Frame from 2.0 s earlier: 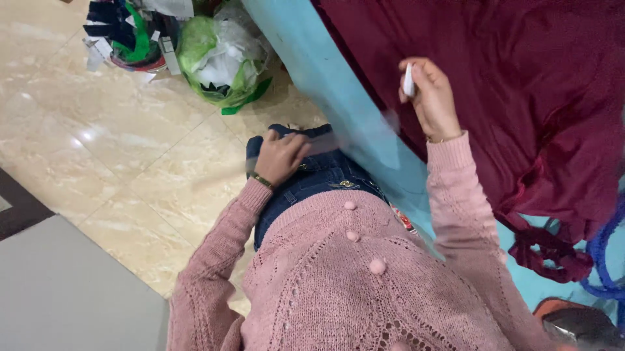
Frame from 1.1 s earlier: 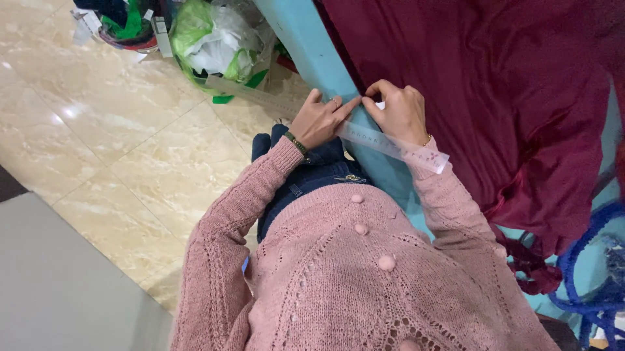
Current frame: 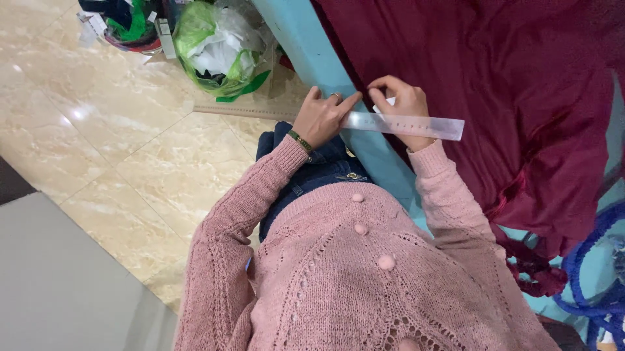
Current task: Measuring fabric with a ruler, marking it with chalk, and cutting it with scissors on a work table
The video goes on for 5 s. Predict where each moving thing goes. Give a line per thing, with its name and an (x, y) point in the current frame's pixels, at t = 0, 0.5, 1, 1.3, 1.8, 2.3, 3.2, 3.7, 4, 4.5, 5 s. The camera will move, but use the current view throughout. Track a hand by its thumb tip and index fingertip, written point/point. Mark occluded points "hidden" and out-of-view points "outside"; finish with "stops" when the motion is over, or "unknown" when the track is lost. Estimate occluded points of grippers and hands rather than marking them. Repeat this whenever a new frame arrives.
clear plastic ruler: (328, 119) (334, 124) (319, 123) (337, 142) (298, 167) (300, 205) (300, 213) (298, 223) (298, 227) (292, 232) (294, 223)
white tailor's chalk: (385, 104) (411, 105) (412, 107) (437, 122) (420, 130) (450, 133) (430, 137) (425, 136) (420, 134) (412, 129) (446, 154)
left hand: (349, 108)/(360, 95) (342, 110)/(353, 100) (356, 119)/(378, 111) (362, 161)/(369, 117) (324, 166)/(328, 137) (327, 178)/(349, 160) (339, 180)/(346, 162) (343, 182)/(349, 165) (346, 182)/(352, 166) (345, 183)/(350, 165) (339, 182)/(345, 167)
right hand: (370, 91)/(368, 85) (405, 84)/(402, 74) (415, 105)/(413, 105) (440, 121)/(442, 121) (425, 127)/(421, 125) (455, 132)/(453, 133) (431, 137)/(444, 125) (427, 139)/(430, 127) (421, 137)/(422, 129) (414, 130)/(412, 125) (450, 156)/(452, 143)

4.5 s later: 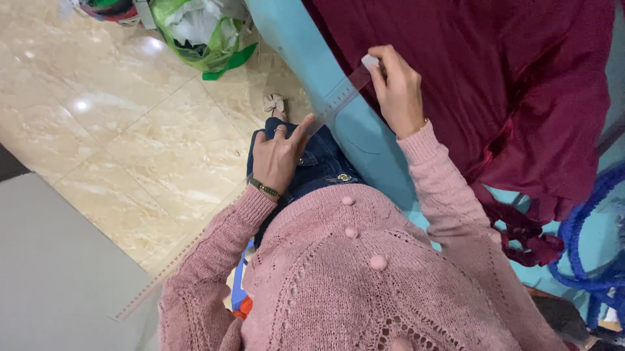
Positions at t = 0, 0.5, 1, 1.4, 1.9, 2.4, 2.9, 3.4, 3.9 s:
clear plastic ruler: (249, 188) (247, 176) (221, 143) (215, 134) (207, 139) (203, 147) (195, 149) (203, 98) (173, 63)
white tailor's chalk: (370, 63) (410, 92) (371, 61) (360, 53) (357, 44) (348, 29) (338, 16) (363, 62) (295, 56)
left hand: (307, 136)/(311, 114) (297, 132)/(302, 114) (279, 99)/(280, 79) (275, 93)/(279, 72) (274, 93)/(278, 73) (274, 93)/(279, 75) (275, 92)/(279, 72) (252, 63)/(261, 41) (224, 28)/(231, 1)
right hand: (374, 66)/(370, 58) (415, 95)/(415, 78) (375, 62)/(380, 47) (364, 55)/(368, 39) (360, 46)/(364, 30) (353, 33)/(351, 16) (338, 12)/(340, 10) (368, 67)/(370, 53) (292, 47)/(301, 54)

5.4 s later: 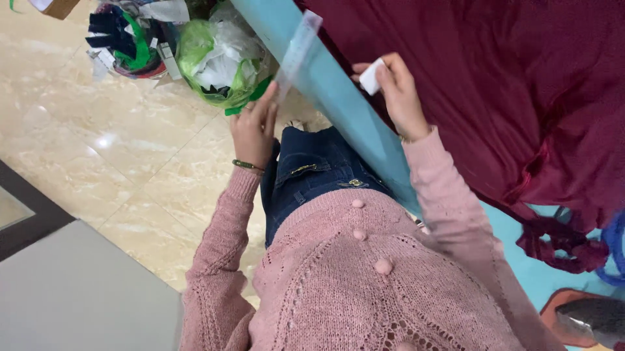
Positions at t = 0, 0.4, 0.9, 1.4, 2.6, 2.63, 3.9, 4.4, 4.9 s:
clear plastic ruler: (254, 138) (244, 158) (253, 175) (224, 167) (246, 164) (246, 166) (234, 185) (237, 163) (221, 137)
white tailor's chalk: (372, 76) (349, 29) (331, 5) (391, 47) (384, 71) (383, 69) (362, 55) (395, 76) (366, 63)
left hand: (275, 105)/(273, 83) (257, 122)/(253, 103) (278, 127)/(274, 108) (263, 105)/(262, 85) (300, 124)/(303, 102) (300, 124)/(303, 102) (302, 121)/(303, 104) (295, 116)/(302, 103) (274, 94)/(280, 76)
right hand: (378, 66)/(375, 70) (352, 14)/(350, 23) outside (396, 37)/(391, 42) (385, 72)/(395, 56) (384, 71)/(393, 56) (365, 56)/(364, 49) (398, 81)/(397, 61) (371, 64)/(371, 46)

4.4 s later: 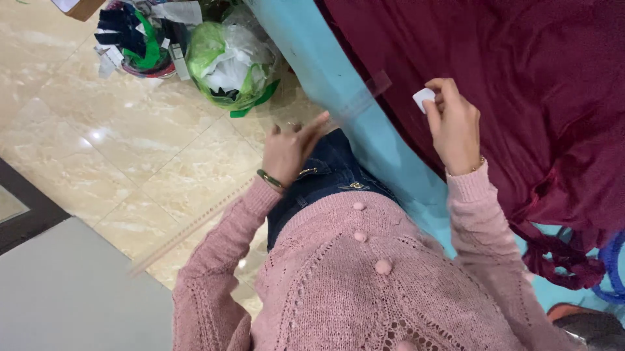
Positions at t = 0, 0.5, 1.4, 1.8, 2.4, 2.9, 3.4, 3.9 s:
clear plastic ruler: (262, 175) (246, 150) (238, 150) (239, 155) (226, 165) (243, 159) (262, 161) (222, 138)
white tailor's chalk: (424, 99) (396, 85) (381, 60) (381, 54) (375, 49) (413, 75) outside outside
left hand: (321, 132)/(329, 120) (301, 109)/(308, 92) (300, 107)/(304, 86) (301, 105)/(305, 87) (302, 104)/(305, 85) (302, 111)/(308, 93) (295, 111)/(293, 89) (281, 85)/(281, 60)
right hand: (427, 104)/(427, 86) (400, 87)/(404, 70) (384, 62)/(388, 47) (384, 58)/(386, 43) (378, 48)/(377, 44) (415, 74)/(419, 68) outside outside

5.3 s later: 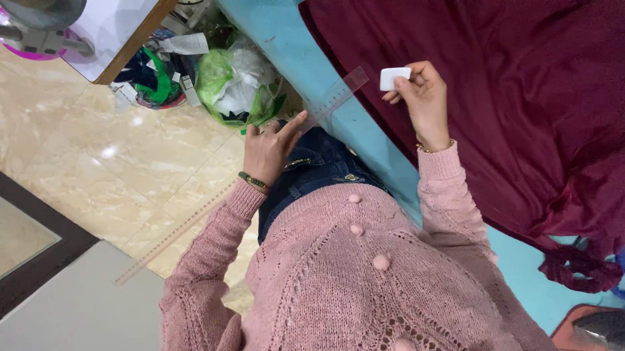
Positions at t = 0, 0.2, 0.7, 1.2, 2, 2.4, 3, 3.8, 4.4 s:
clear plastic ruler: (244, 176) (246, 180) (238, 191) (233, 194) (227, 154) (222, 148) (204, 163) (201, 170) (222, 141)
white tailor's chalk: (394, 79) (384, 80) (368, 68) (366, 67) (385, 51) (367, 50) (351, 41) (346, 42) outside
left hand: (300, 132)/(304, 112) (301, 133)/(304, 113) (304, 132)/(304, 113) (302, 131)/(303, 112) (278, 108)/(280, 86) (276, 106)/(279, 83) (277, 101)/(279, 84) (277, 103)/(279, 83) (273, 99)/(264, 70)
right hand: (396, 78)/(402, 75) (386, 80)/(392, 76) (372, 69)/(371, 58) (368, 68)/(367, 61) (387, 49)/(398, 37) (370, 50)/(376, 37) (355, 43)/(356, 28) (349, 42)/(348, 33) outside

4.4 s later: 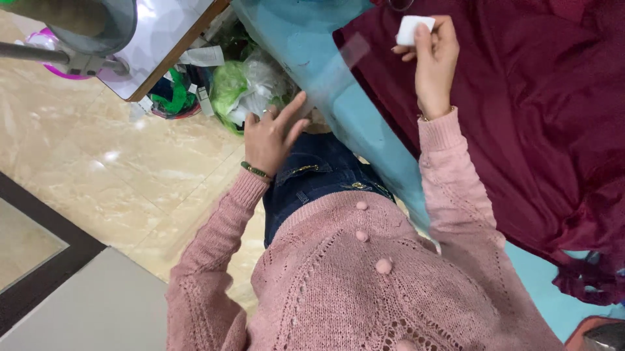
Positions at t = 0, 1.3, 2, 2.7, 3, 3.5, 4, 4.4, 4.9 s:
clear plastic ruler: (258, 161) (279, 112) (279, 109) (239, 128) (238, 142) (218, 133) (225, 141) (220, 143) (213, 150)
white tailor's chalk: (415, 30) (372, 35) (393, 25) (414, 88) (402, 84) (395, 73) (382, 57) (379, 52) (370, 40)
left hand: (307, 120)/(302, 93) (340, 41)/(327, 11) (331, 32)/(328, 5) (294, 97)/(299, 76) (293, 101)/(295, 80) stops
right hand: (421, 24)/(420, 29) (376, 25)/(366, 28) (400, 13)/(387, 13) (421, 78)/(414, 81) (408, 75)/(404, 81) (393, 71)/(398, 70) (382, 58)/(389, 53) (378, 55)/(388, 36) (372, 46)/(373, 30)

